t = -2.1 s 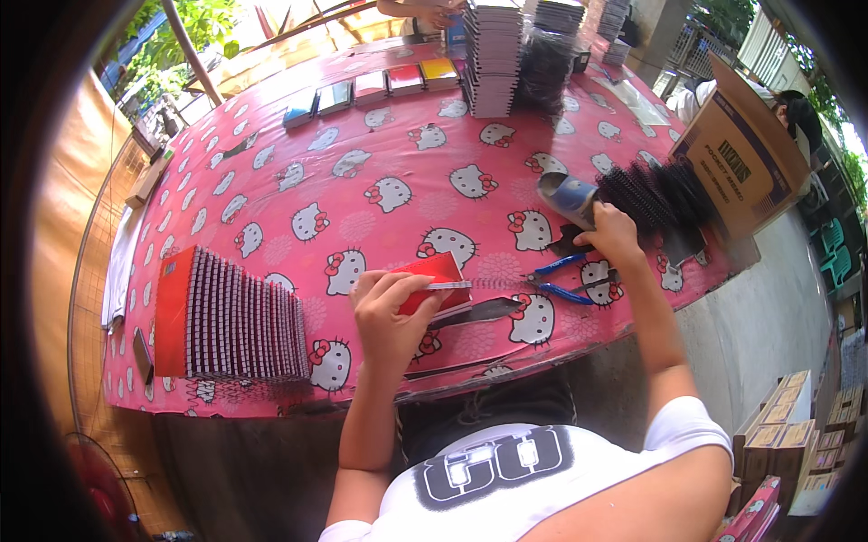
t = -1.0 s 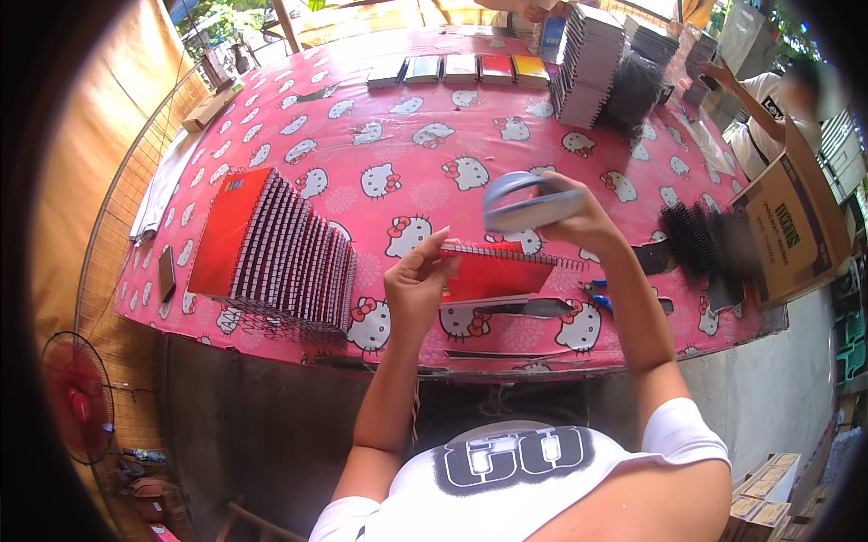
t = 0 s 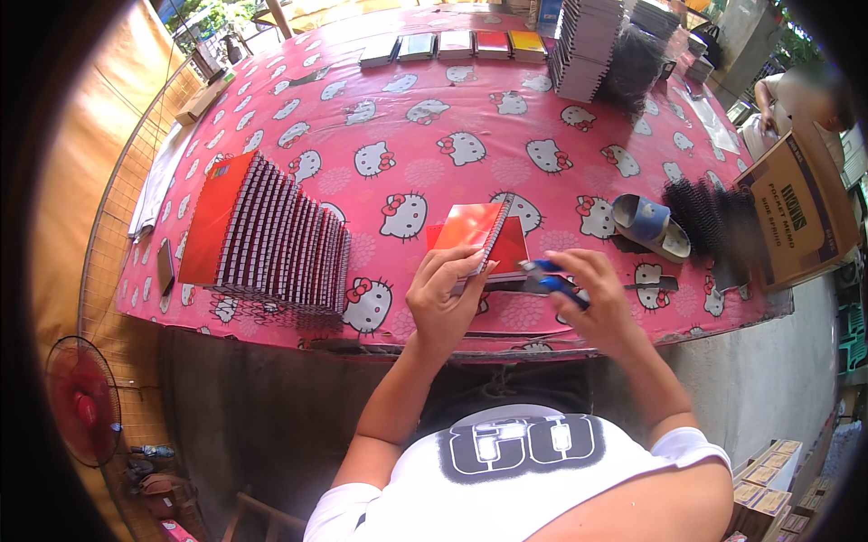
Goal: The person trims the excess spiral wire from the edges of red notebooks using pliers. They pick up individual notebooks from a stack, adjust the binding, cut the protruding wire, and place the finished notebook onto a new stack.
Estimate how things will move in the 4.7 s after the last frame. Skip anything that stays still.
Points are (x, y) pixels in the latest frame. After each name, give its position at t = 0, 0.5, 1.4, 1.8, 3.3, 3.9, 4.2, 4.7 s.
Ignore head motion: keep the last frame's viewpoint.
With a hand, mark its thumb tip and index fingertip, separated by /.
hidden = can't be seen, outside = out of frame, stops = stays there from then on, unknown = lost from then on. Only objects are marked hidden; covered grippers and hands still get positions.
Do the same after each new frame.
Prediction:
blue-handled cutting pliers: (549, 280) (521, 284) (608, 262) stops
red notebook: (469, 233) (482, 226) (219, 213) (212, 216) stops
red notebook: (510, 249) (510, 249) (498, 232) (464, 227) (490, 235) (483, 234) stops
black spiral binding coil: (495, 232) (481, 220) hidden hidden hidden hidden hidden hidden
left hand: (487, 268)/(479, 255) (454, 254)/(448, 251) (167, 242)/(162, 234) (314, 310)/(344, 254) (504, 239)/(497, 233) (506, 240)/(493, 227) stops
right hand: (551, 297)/(557, 254) (538, 286)/(523, 275) (449, 278)/(437, 270) (458, 232)/(434, 215) (693, 198)/(693, 194) (546, 236)/(543, 216) (541, 232)/(531, 223) (538, 244)/(526, 216)

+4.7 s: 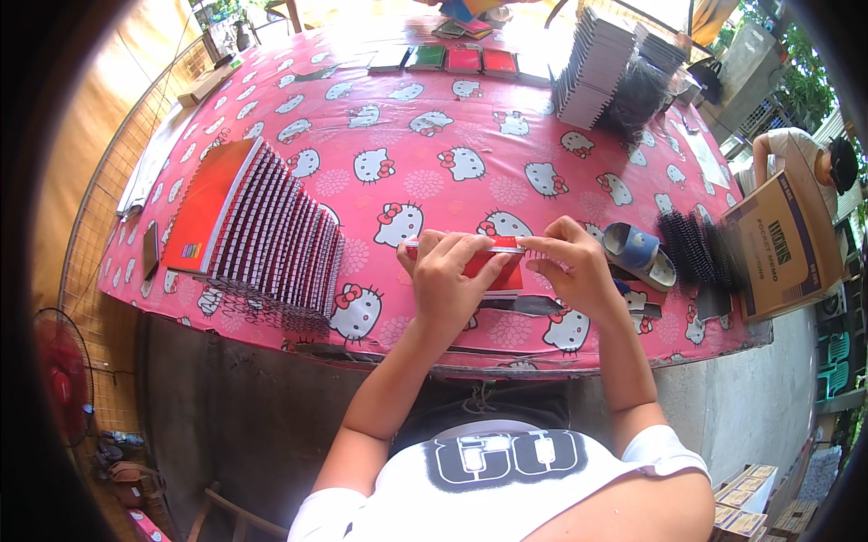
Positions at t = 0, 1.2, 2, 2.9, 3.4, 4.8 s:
blue slide sandal: (640, 256) (640, 256) (555, 224) (503, 197) (633, 250) (631, 254)
blue-handled cutting pliers: (620, 286) (620, 286) (620, 286) (620, 286) (620, 286) (509, 300)
black spiral binding coil: (536, 248) (512, 262) (545, 262) (505, 249) (498, 235) (496, 243)
left hand: (501, 258)/(487, 246) (494, 266)/(486, 254) (509, 266)/(491, 250) (448, 246)/(443, 219) (464, 240)/(449, 223) (475, 277)/(475, 270)
right hand: (531, 265)/(523, 237) (510, 258)/(514, 257) (573, 240)/(571, 222) (529, 220)/(527, 197) (643, 278)/(659, 254) (513, 309)/(503, 298)

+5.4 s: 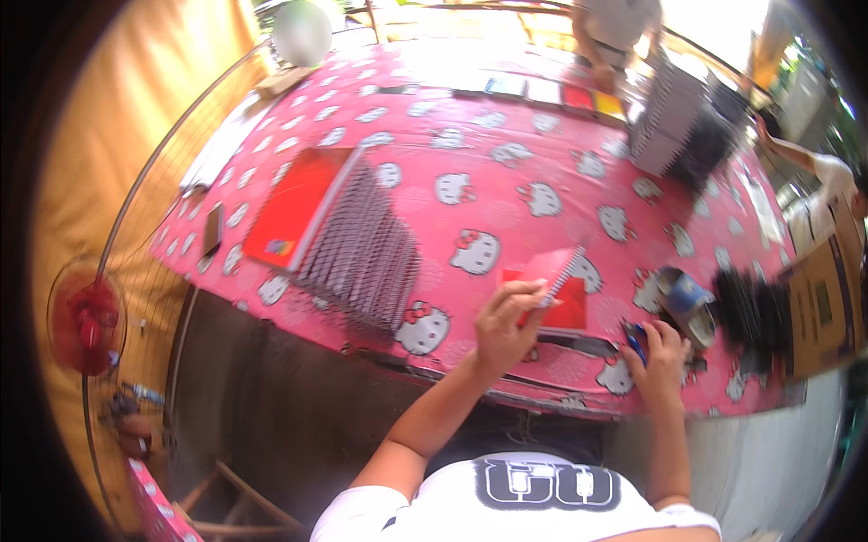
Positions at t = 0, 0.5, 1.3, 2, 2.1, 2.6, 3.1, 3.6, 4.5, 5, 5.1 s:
red notebook: (549, 275) (338, 185) (300, 202) stops
red notebook: (566, 309) (566, 309) (549, 295) (541, 287) (546, 297) (546, 300) (554, 290) (550, 290) (545, 294) (554, 296) (554, 294)
left hand: (547, 302)/(545, 295) (216, 330)/(211, 270) (318, 459)/(298, 394) (514, 276)/(496, 258) (524, 287)/(511, 247) (539, 298)/(535, 256) (566, 296)/(563, 289) (565, 292)/(564, 288) (569, 303)/(565, 287) (569, 302)/(572, 285) (564, 302)/(573, 285)
right hand: (631, 348)/(648, 321) (419, 137)/(421, 100) (519, 328)/(504, 313) (537, 315)/(525, 283) (549, 321)/(546, 289) (556, 312)/(569, 296) (718, 312)/(733, 308) (728, 305)/(732, 298) (594, 296)/(597, 284) (592, 297)/(599, 291) (585, 307)/(598, 293)

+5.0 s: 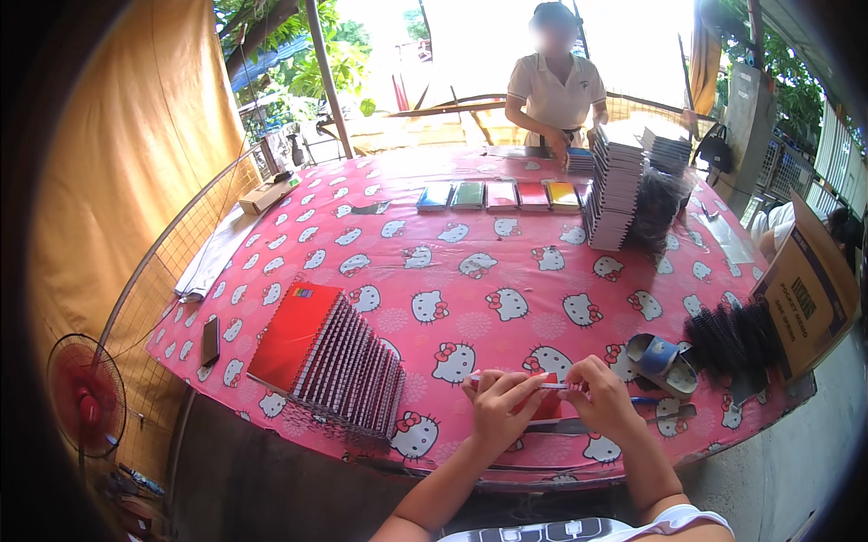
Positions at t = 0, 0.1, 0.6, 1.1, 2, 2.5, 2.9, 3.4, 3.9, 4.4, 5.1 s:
blue slide sandal: (662, 364) (662, 364) (662, 364) (662, 364) (581, 356) (607, 347) (582, 337) (603, 314) (663, 368) stops
blue-handled cutting pliers: (643, 401) (643, 401) (643, 401) (643, 401) (643, 401) (643, 401) (643, 401) (643, 401) hidden hidden (582, 436)
black spiral binding coil: (575, 386) (566, 384) (560, 387) (556, 390) (580, 394) (562, 393) (556, 383) (547, 371) (524, 381) (541, 374) (542, 391)
left hand: (543, 391)/(542, 376) (538, 393)/(543, 377) (535, 396)/(542, 384) (535, 396)/(541, 386) (544, 398)/(527, 380) (527, 393)/(510, 373) (507, 383)/(491, 362) (491, 391)/(484, 370) (501, 394)/(494, 372) (508, 392)/(503, 375) (537, 416)/(532, 413)
right hand: (562, 383)/(568, 376) (557, 393)/(567, 378) (550, 393)/(558, 375) (556, 388)/(556, 386) (599, 368)/(602, 346) (579, 366)/(577, 343) (567, 358)/(563, 337) (617, 340)/(625, 321) (547, 405)/(545, 376) (576, 401)/(584, 383) (580, 448)/(585, 421)

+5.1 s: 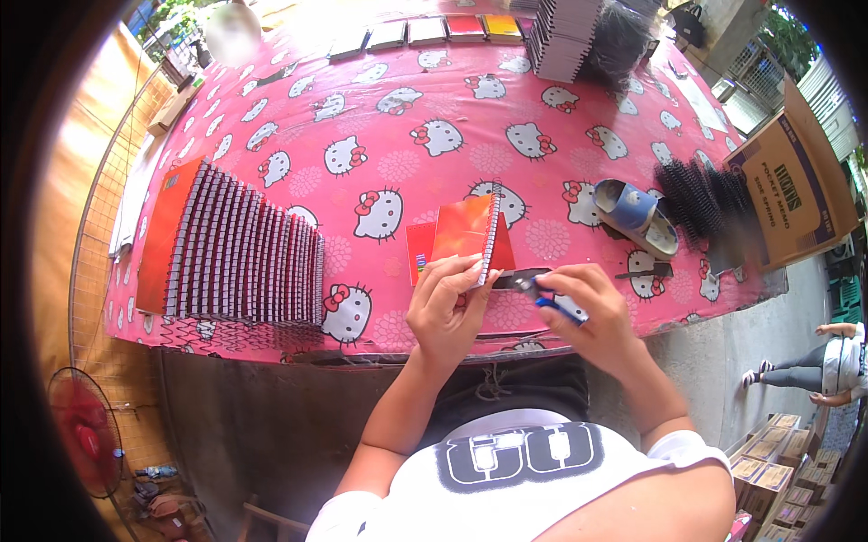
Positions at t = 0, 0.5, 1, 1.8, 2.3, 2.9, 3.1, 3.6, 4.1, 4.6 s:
blue-handled cutting pliers: (548, 298) (528, 326) (607, 263) stops
red notebook: (465, 236) (466, 241) (162, 235) stops
red notebook: (423, 252) (423, 252) (423, 252) (435, 244) (437, 246) (417, 240) (431, 260) (459, 250) (522, 237) (493, 230)
left hand: (486, 272)/(480, 268) (478, 284)/(476, 279) (127, 282)/(131, 292) (332, 302)/(312, 263) (371, 269)/(363, 248) (399, 258)/(393, 241) (429, 253)/(407, 214) (461, 260)/(430, 212) (478, 239)/(472, 233) (485, 240)/(475, 224)
right hand: (545, 312)/(549, 277) (534, 313)/(528, 292) (525, 272)/(526, 246) (438, 281)/(417, 273) (439, 277)/(422, 268) (451, 258)/(425, 229) (478, 282)/(464, 249) (487, 256)/(494, 243) (664, 185)/(668, 186) (673, 178)/(677, 171)

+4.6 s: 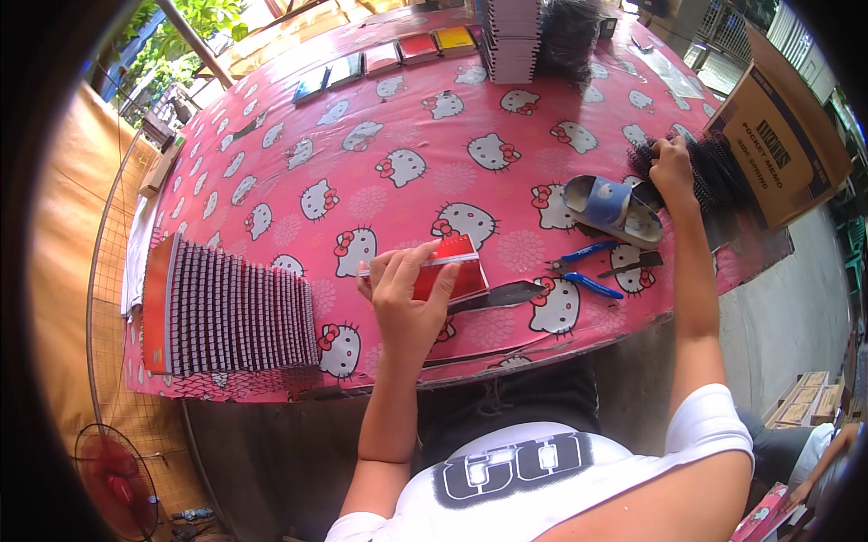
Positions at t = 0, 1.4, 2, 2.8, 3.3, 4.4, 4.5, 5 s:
blue slide sandal: (612, 210) (612, 210) (612, 210) (617, 206) (582, 184) (459, 217) (453, 207) (606, 201)
black spiral binding coil: (648, 152) (502, 261) (487, 258) (510, 270) (510, 270) (457, 259) (456, 256) (433, 242)
left hand: (452, 264)/(439, 251) (461, 271)/(446, 259) (457, 275)/(447, 259) (459, 278)/(448, 261) (464, 280)/(438, 268) (395, 274)/(380, 249) (396, 271)/(382, 249) (400, 269)/(387, 257)
right hand: (652, 159)/(654, 150) (487, 253)/(480, 243) (469, 267)/(481, 253) (651, 238)/(657, 213) (534, 212)/(517, 199) (471, 228)/(455, 213) (482, 207)/(458, 192) (610, 241)/(625, 203)

